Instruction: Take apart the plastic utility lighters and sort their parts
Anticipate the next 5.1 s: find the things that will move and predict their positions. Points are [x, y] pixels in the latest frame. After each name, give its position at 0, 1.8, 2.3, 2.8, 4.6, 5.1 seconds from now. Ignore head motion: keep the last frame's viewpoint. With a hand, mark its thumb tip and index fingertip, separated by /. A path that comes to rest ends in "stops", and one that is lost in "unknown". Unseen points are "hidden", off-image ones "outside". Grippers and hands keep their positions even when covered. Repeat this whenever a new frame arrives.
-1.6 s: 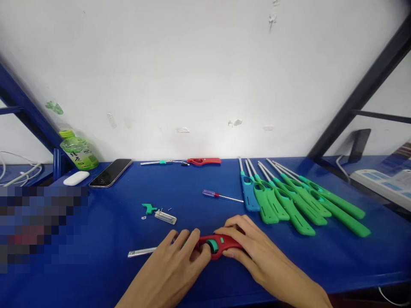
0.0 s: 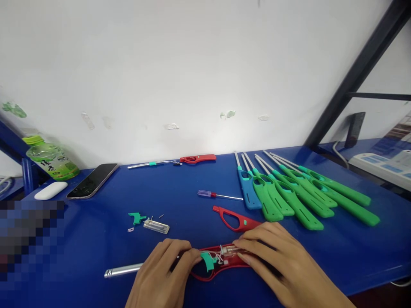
red lighter body shell: [222, 264] [220, 256] [215, 256] [208, 257] [208, 261] [207, 262]
metal nozzle tube with wires: [132, 269] [138, 261] [143, 258] [143, 258] hidden [136, 174]
green plastic trigger: [208, 260] [156, 246] stops
clear fuel tank: [231, 251] [245, 235] [227, 258] [233, 240] [183, 219] [183, 219]
left hand: [187, 257]/[199, 252] [182, 258]/[200, 240] unknown
right hand: [245, 255]/[233, 248] [255, 235]/[244, 229] [241, 255]/[232, 250] [246, 242]/[233, 237] [223, 264]/[216, 248] [223, 267]/[216, 249]

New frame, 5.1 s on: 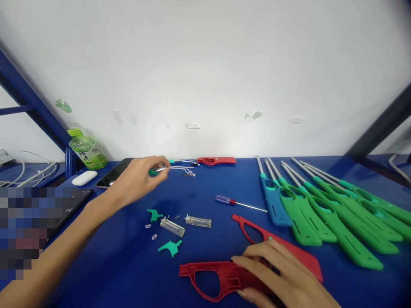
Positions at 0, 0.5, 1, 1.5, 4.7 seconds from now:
red lighter body shell: [226, 278] [225, 208] [225, 170] [221, 176] hidden
red lighter cover shell: [276, 242] [276, 242] [276, 242] [276, 248] [216, 171]
metal nozzle tube with wires: [156, 170] [165, 169] [164, 169] [163, 167] hidden
left hand: [171, 171]/[168, 170] [175, 172]/[175, 166] [175, 172]/[174, 166] [175, 170]/[175, 163] unknown

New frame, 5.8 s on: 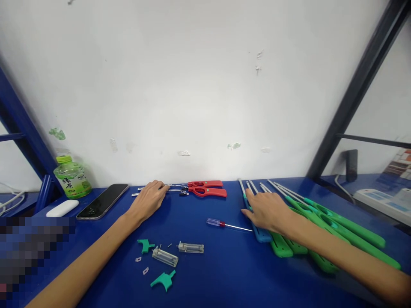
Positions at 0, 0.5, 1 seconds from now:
blue lighter body shell: [259, 227] [284, 225] [274, 263]
metal nozzle tube with wires: [243, 189] [246, 175] [225, 205]
left hand: [170, 197]/[169, 188] [176, 202]/[175, 195] [192, 249]/[190, 253]
right hand: [245, 208]/[245, 198] [264, 204]/[263, 193] [263, 253]/[258, 241]

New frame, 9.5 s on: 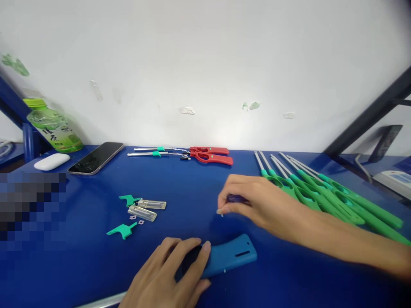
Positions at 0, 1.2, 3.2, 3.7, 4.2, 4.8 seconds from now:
blue lighter body shell: [215, 258] [219, 260] [222, 276] [225, 260] [224, 262] [222, 264]
blue lighter cover shell: hidden hidden [225, 273] [229, 256] stops
metal nozzle tube with wires: [106, 301] outside hidden [97, 281] [103, 278] [101, 281]
green plastic trigger: hidden hidden [213, 285] [218, 262] stops
purple-handled screwdriver: hidden [263, 260] [279, 302] [275, 268] [274, 275] [269, 292]
small metal screw: [222, 214] [170, 216] stops
right hand: [218, 206]/[220, 212] [240, 267]/[226, 263] [273, 259]/[235, 252] [244, 263]/[228, 245] [244, 261]/[229, 256] [215, 297]/[211, 236]

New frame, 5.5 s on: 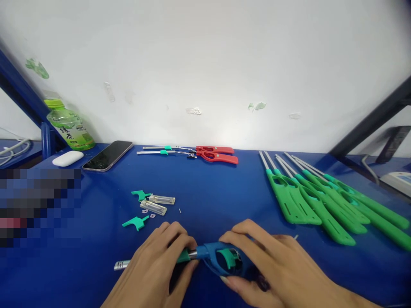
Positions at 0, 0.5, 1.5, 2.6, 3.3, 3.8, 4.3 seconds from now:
blue lighter body shell: [231, 261] [239, 259] [241, 260] [248, 257] [227, 257] [235, 257] [240, 259]
blue lighter cover shell: [232, 252] [241, 207] [244, 202] stops
metal nozzle tube with wires: [123, 265] [124, 265] [181, 250] [156, 252] [168, 251] [172, 251] [179, 251]
green plastic trigger: [228, 258] [180, 230] stops
clear fuel tank: hidden [259, 249] [254, 246] [258, 247] [214, 223] stops
purple-handled screwdriver: [266, 279] [278, 278] [302, 276] [323, 291] hidden hidden hidden
left hand: [190, 253]/[195, 251] [191, 257]/[200, 246] [172, 231]/[181, 215] [225, 252]/[231, 232] [161, 221]/[167, 225] [170, 257]/[180, 237] [169, 262]/[187, 237]
right hand: [224, 274]/[221, 243] [242, 222]/[232, 206] [273, 254]/[253, 240] [284, 258]/[259, 240] [218, 225]/[210, 222] [248, 262]/[237, 238] [256, 262]/[242, 246]

